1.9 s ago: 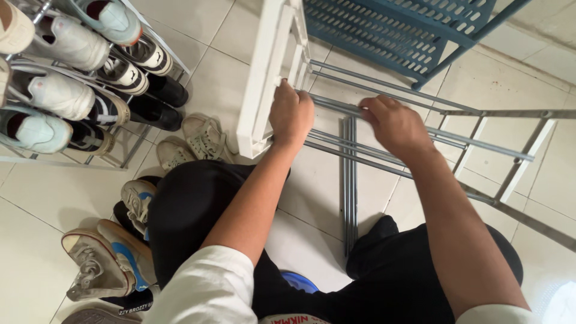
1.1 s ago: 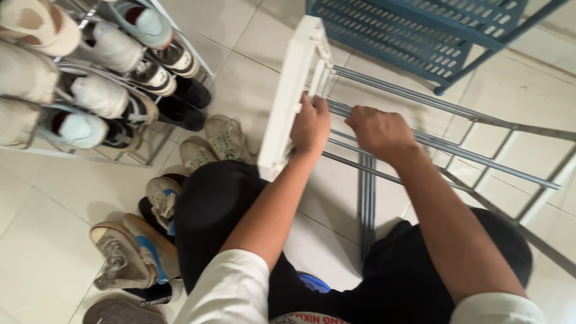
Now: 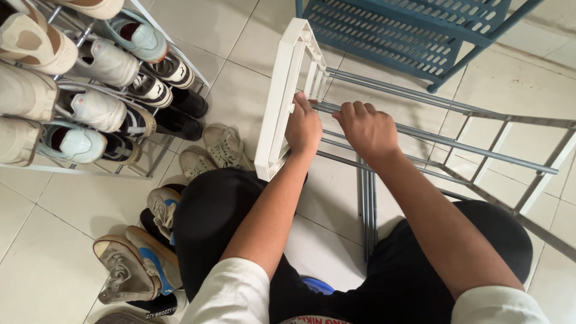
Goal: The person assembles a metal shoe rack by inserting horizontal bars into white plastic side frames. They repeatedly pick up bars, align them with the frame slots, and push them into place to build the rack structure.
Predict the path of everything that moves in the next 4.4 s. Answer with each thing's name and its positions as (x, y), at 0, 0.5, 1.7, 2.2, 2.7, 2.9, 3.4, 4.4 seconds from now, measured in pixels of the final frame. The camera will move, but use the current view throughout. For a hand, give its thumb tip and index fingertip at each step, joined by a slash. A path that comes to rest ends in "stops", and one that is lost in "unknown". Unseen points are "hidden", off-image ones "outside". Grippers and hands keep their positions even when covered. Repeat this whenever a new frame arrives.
white shoe rack frame with metal bars: (409, 146) (408, 150) (407, 144) (409, 143) (404, 143) (403, 139) (401, 130) (392, 138)
gray metal bar: (432, 138) (430, 143) (430, 139) (432, 140) (426, 145) (427, 138) (399, 120) (397, 130)
left hand: (300, 93)/(307, 97) (302, 95)/(309, 99) (304, 97)/(307, 98) (303, 97)/(305, 98) (302, 98)/(304, 99) (311, 103)/(303, 103) (287, 86)/(286, 89) (427, 177)/(463, 152)
right hand: (334, 116)/(350, 118) (338, 113)/(346, 117) (322, 112)/(332, 112) (327, 107)/(335, 108) (338, 113)/(342, 124) (335, 110)/(340, 122) (458, 108)/(474, 100) (512, 155)/(514, 164)

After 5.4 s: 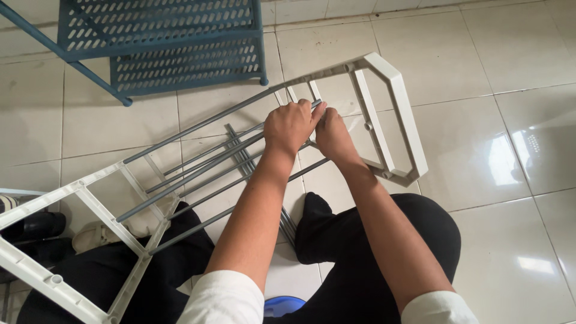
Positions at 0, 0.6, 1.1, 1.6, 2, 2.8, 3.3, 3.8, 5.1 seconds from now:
gray metal bar: (225, 157) (218, 169) (220, 167) (219, 171) (218, 168) (219, 166) (221, 165) (219, 165) (223, 167)
left hand: (325, 105)/(302, 120) (317, 114)/(298, 131) (307, 117)/(306, 112) (303, 116)/(303, 116) (302, 117)/(302, 115) (302, 115)/(302, 113) (303, 114)/(303, 113) (301, 113)/(302, 111) (278, 125)/(270, 128)
right hand: (323, 119)/(324, 116) (314, 117)/(318, 119) (308, 119)/(319, 113) (312, 121)/(323, 110) (312, 126)/(320, 107) (310, 122)/(313, 109) (311, 123)/(313, 106) (306, 122)/(319, 102) (305, 114)/(321, 107)

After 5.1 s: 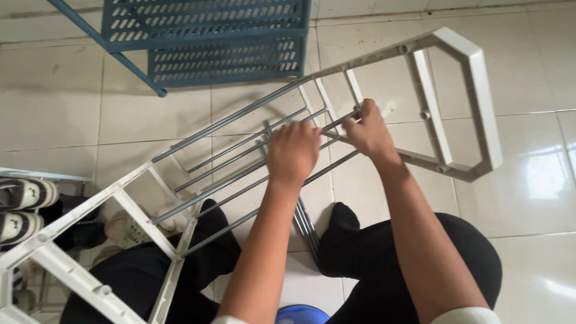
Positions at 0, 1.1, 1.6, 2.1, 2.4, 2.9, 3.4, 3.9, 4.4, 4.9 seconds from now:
white shoe rack frame with metal bars: (256, 167) (239, 154) (242, 153) (241, 153) (235, 144) (225, 137) (228, 132) (235, 128) (230, 141) (231, 150)
gray metal bar: (256, 167) (236, 154) (233, 153) (235, 146) (225, 133) (213, 124) (214, 117) (226, 112) (222, 128) (206, 144)
left hand: (317, 129)/(307, 131) (269, 127)/(262, 132) (289, 137)/(279, 116) (362, 114)/(346, 112) (357, 113)/(335, 123) (342, 112)/(334, 114) (350, 110)/(334, 115) (348, 111)/(338, 110) (226, 184)/(203, 186) (153, 190)/(125, 192)
right hand: (344, 119)/(361, 112) (324, 133)/(333, 124) (366, 121)/(373, 107) (368, 106)/(368, 101) (361, 102)/(361, 97) (356, 100)/(356, 96) (352, 98)/(353, 96) (348, 101)/(351, 97) (333, 113)/(357, 96) (334, 110)/(348, 117)

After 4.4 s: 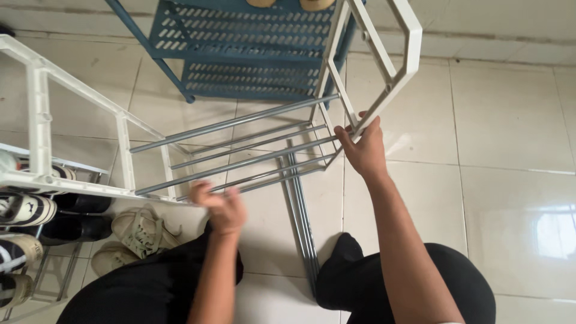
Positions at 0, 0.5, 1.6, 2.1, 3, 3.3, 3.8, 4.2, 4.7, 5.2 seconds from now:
white shoe rack frame with metal bars: (241, 140) (244, 145) (255, 147) (261, 136) stops
gray metal bar: (236, 122) (227, 130) (239, 131) (247, 118) stops
gray metal bar: hidden hidden hidden hidden (309, 208) (309, 205) (313, 197) (331, 218) (351, 219) (371, 189)
left hand: (232, 183)/(210, 181) (163, 180)/(138, 180) (177, 170)/(163, 162) (253, 197)/(243, 184) (264, 210)/(259, 200) (270, 206)/(265, 197) (304, 211)/(299, 200) (310, 216)/(312, 195) (300, 200)/(298, 195) (238, 176)/(233, 167)
right hand: (339, 129)/(363, 116) (341, 126)/(353, 135) (364, 125)/(382, 124) (340, 195)/(352, 197) (308, 214)/(317, 208) (309, 212)/(315, 212) (321, 214)/(320, 215) (339, 225)/(335, 234) (348, 224)/(357, 226) (382, 199)/(393, 192)

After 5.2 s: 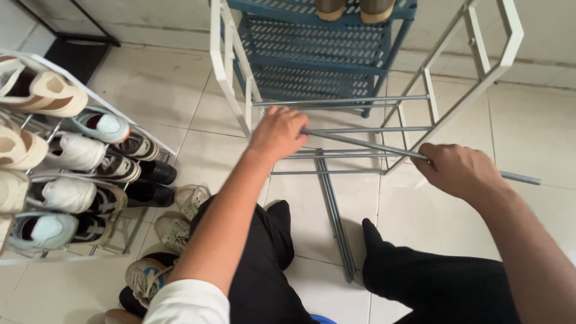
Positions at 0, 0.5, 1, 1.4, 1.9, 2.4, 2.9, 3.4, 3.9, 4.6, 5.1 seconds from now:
white shoe rack frame with metal bars: (337, 121) (328, 117) (332, 115) (327, 114) (339, 131) (334, 141) (323, 136) stops
gray metal bar: (340, 101) (329, 97) (328, 94) (322, 98) (325, 108) (327, 119) (330, 131) stops
gray metal bar: (409, 154) (342, 95) (342, 93) (336, 90) (344, 104) (337, 104) (360, 108) (356, 100) (346, 104) (346, 102) (344, 100)
left hand: (303, 136)/(300, 127) (271, 110)/(240, 84) (277, 106)/(249, 97) (273, 122)/(243, 102) (249, 87)/(230, 82) (239, 86)/(230, 83) (231, 87)/(230, 89) (234, 95)/(223, 86) (240, 97)/(228, 91) (246, 96)/(232, 90) (245, 93)/(231, 89)
right hand: (418, 162)/(426, 161) (348, 104)/(358, 103) (347, 99)/(352, 98) (339, 98)/(358, 102) (335, 112)/(361, 126) (335, 109)/(332, 96) (328, 106)/(325, 101) (330, 105)/(315, 100) (319, 99)/(316, 98) stops

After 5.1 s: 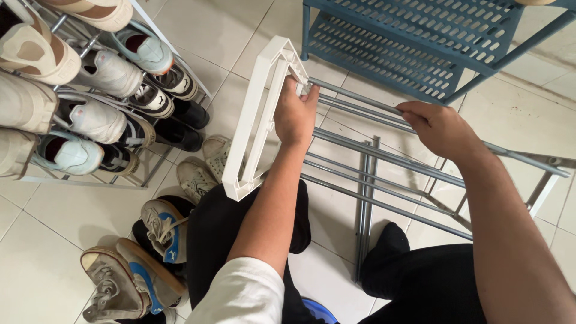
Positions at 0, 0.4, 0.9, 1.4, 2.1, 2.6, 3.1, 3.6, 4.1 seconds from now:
white shoe rack frame with metal bars: (396, 164) (396, 162) (400, 160) (397, 156) (397, 154) (396, 152) (395, 149) (397, 150) (399, 153)
gray metal bar: (438, 127) (429, 130) (437, 125) (432, 119) (431, 113) (428, 113) (423, 110) (424, 111) (425, 115)
left hand: (318, 88)/(303, 80) (312, 89)/(300, 74) (311, 84)/(301, 75) (310, 85)/(300, 76) (313, 82)/(300, 75) (311, 81)/(302, 75) (308, 82)/(299, 77) stops
right hand: (406, 116)/(401, 109) (397, 117)/(391, 106) (394, 109)/(401, 115) (383, 104)/(391, 107) (354, 96)/(370, 98) (357, 91)/(369, 101) (353, 82)/(358, 96) (340, 87)/(354, 94) (339, 87)/(351, 94)

